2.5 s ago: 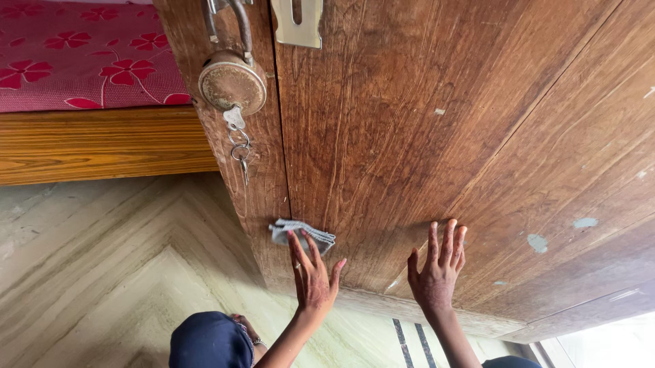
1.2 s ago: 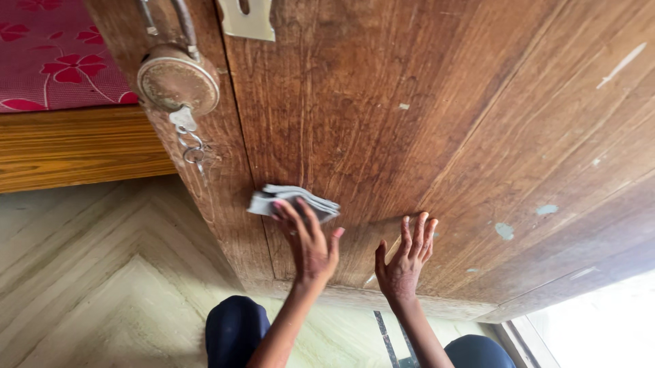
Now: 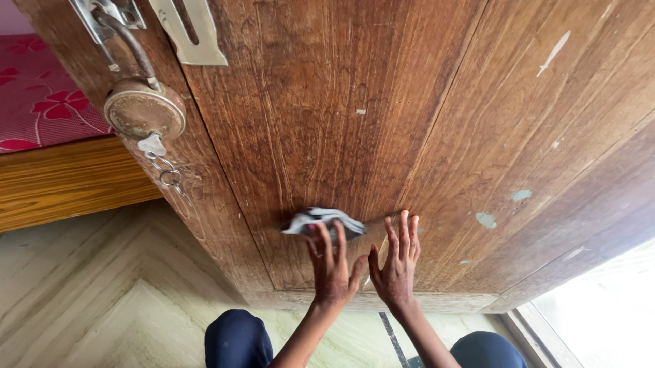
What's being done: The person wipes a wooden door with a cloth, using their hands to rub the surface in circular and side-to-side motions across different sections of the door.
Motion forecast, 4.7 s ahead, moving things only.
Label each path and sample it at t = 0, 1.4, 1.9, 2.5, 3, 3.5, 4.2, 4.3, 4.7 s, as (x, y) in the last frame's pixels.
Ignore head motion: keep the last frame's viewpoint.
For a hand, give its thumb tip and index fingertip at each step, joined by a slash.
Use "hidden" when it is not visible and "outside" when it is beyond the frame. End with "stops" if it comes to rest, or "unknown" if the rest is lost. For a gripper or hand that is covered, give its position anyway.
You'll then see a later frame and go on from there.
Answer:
folded gray cloth: (324, 224) (560, 232) (510, 217) (475, 194) (559, 244) (358, 228) (491, 205) (404, 202) (325, 222)
left hand: (360, 251)/(326, 221) (310, 260)/(316, 239) (330, 260)/(337, 242) (366, 257)/(364, 229) (308, 267)/(301, 238) (354, 289)/(355, 260) (365, 272)/(349, 239) (380, 288)/(369, 258) (351, 267)/(332, 227)
right hand: (373, 247)/(391, 222) (538, 227)/(580, 226) (458, 225)/(514, 217) (440, 210)/(446, 199) (578, 241)/(579, 226) (348, 262)/(342, 230) (437, 213)/(481, 205) (356, 221)/(394, 200) (328, 263)/(318, 236)

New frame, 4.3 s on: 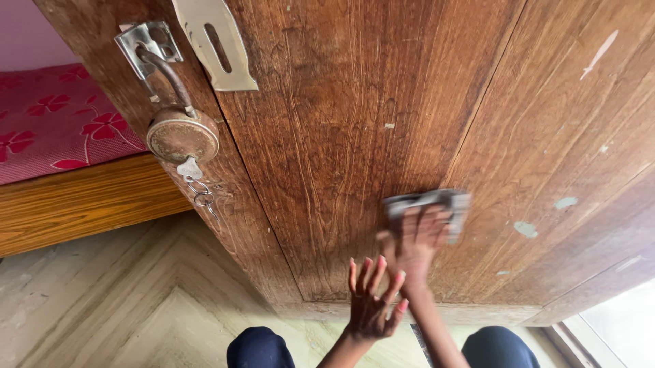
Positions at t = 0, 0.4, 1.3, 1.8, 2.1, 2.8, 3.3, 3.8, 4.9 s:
folded gray cloth: (428, 212) (347, 232) (290, 265) (277, 239) (291, 256) (314, 260) (337, 231) (356, 257) (381, 228)
left hand: (404, 299)/(393, 268) (375, 277)/(354, 237) (308, 263)/(274, 259) (311, 252)/(271, 236) (325, 263)/(286, 253) (349, 268)/(313, 256) (360, 261)/(342, 231) (371, 294)/(359, 257) (384, 259)/(376, 234)
right hand: (378, 231)/(417, 209) (351, 273)/(340, 245) (392, 285)/(384, 287) (365, 298)/(358, 295) (362, 319)/(354, 314) (362, 295)/(356, 281) (363, 266)/(357, 244) (372, 302)/(363, 270) (399, 271)/(381, 233)

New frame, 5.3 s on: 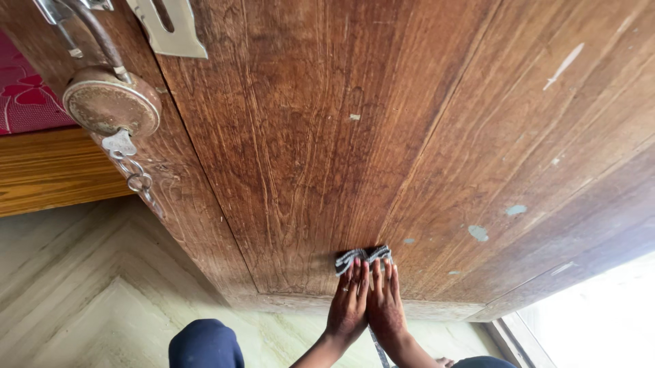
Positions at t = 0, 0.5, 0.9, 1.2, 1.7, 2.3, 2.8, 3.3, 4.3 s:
folded gray cloth: (363, 260) (389, 259) (381, 234) (377, 225) (376, 224) (411, 241) (417, 244) (390, 235) (299, 229)
left hand: (368, 293)/(362, 266) (363, 294)/(379, 262) (365, 264)/(369, 235) (361, 254)/(365, 227) (370, 258)/(370, 231) (404, 271)/(407, 248) (406, 280)/(416, 251) (378, 273)/(387, 243) (299, 265)/(289, 237)
right hand: (372, 298)/(366, 266) (385, 301)/(384, 263) (355, 264)/(375, 233) (348, 254)/(371, 224) (368, 261)/(376, 227) (402, 279)/(414, 246) (401, 280)/(417, 250) (374, 275)/(386, 243) (297, 267)/(296, 235)

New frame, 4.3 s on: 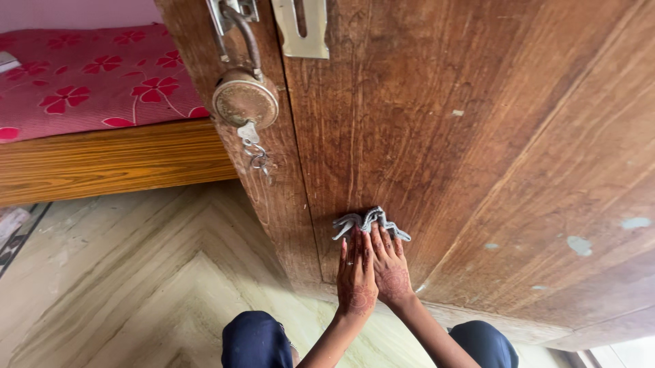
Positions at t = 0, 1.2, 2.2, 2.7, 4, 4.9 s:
folded gray cloth: (372, 225) (445, 248) (403, 227) (329, 248) (389, 242) (389, 241)
left hand: (370, 259)/(365, 231) (447, 287)/(442, 252) (397, 266)/(392, 233) (355, 260)/(331, 243) (432, 284)/(403, 248) (399, 276)/(396, 270)
right hand: (365, 262)/(367, 230) (433, 288)/(447, 253) (388, 257)/(398, 230) (339, 286)/(335, 260) (388, 282)/(381, 255) (391, 278)/(390, 249)

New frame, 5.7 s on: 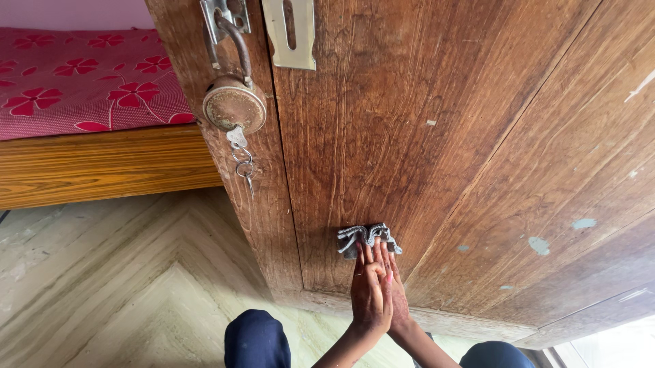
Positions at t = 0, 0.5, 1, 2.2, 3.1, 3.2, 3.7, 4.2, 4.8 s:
folded gray cloth: (368, 239) (324, 209) (302, 215) (275, 209) (300, 264) (299, 264) (310, 280) (323, 284) (343, 282)
left hand: (383, 272)/(379, 269) (342, 228)/(326, 206) (350, 245)/(311, 213) (319, 222)/(274, 203) (331, 256)/(303, 260) (328, 257)/(302, 259) (301, 263)/(303, 279) (303, 268)/(316, 282) (309, 267)/(330, 279)
right hand: (366, 275)/(367, 244) (375, 277)/(388, 248) (381, 271)/(398, 240) (384, 270)/(397, 238) (383, 268)/(395, 235) (384, 267)/(395, 234) (390, 267)/(393, 236) stops

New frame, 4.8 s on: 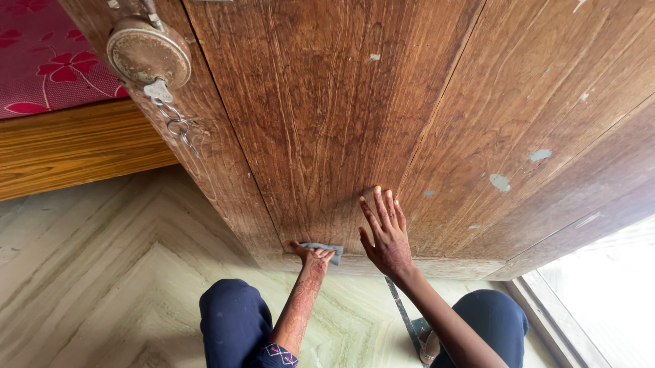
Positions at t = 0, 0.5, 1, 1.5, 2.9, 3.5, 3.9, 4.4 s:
folded gray cloth: (322, 251) (363, 220) (353, 177) (317, 265) (322, 240) (356, 176) (318, 126) (358, 233)
left hand: (285, 240)/(309, 249) (317, 202)/(352, 215) (340, 222)/(337, 179) (348, 200)/(351, 176) (341, 191)/(342, 173) (342, 187)/(345, 167) (338, 188)/(340, 168) (341, 187)/(336, 169)
right hand: (359, 227)/(363, 197) (363, 245)/(364, 227) (378, 159)/(384, 136) (379, 190)/(388, 182) (337, 235)/(337, 231) (396, 185)/(411, 177) (382, 136)/(393, 122) (357, 240)/(359, 235)

